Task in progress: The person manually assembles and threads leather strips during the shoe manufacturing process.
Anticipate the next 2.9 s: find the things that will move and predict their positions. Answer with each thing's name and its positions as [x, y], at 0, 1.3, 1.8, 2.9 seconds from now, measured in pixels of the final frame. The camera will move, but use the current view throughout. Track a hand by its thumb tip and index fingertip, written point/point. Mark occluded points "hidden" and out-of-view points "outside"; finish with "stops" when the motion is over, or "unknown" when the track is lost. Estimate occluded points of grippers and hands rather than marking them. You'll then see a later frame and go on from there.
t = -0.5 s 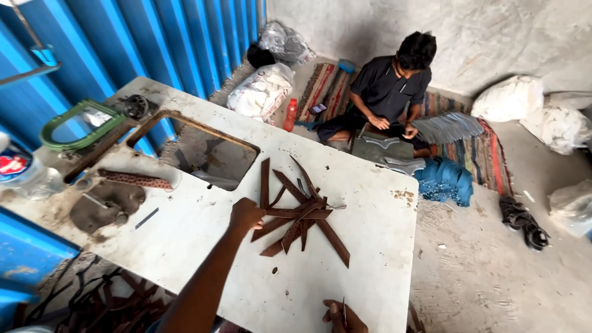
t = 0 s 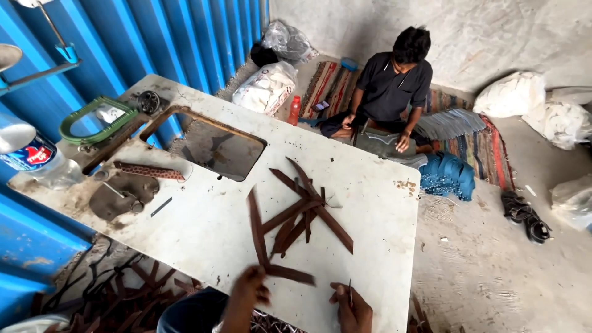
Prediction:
V-shaped brown leather strap: [265, 265] [305, 277] [313, 279] [316, 273]
small thread snips: [351, 295] [334, 289] [324, 304] [320, 296]
left hand: [262, 269]/[267, 274] [297, 302]/[299, 288] [303, 304]/[302, 288] [307, 286]/[303, 288]
right hand: [341, 285]/[333, 287] [328, 294]/[334, 287] [308, 303]/[306, 302] [321, 300]/[323, 292]

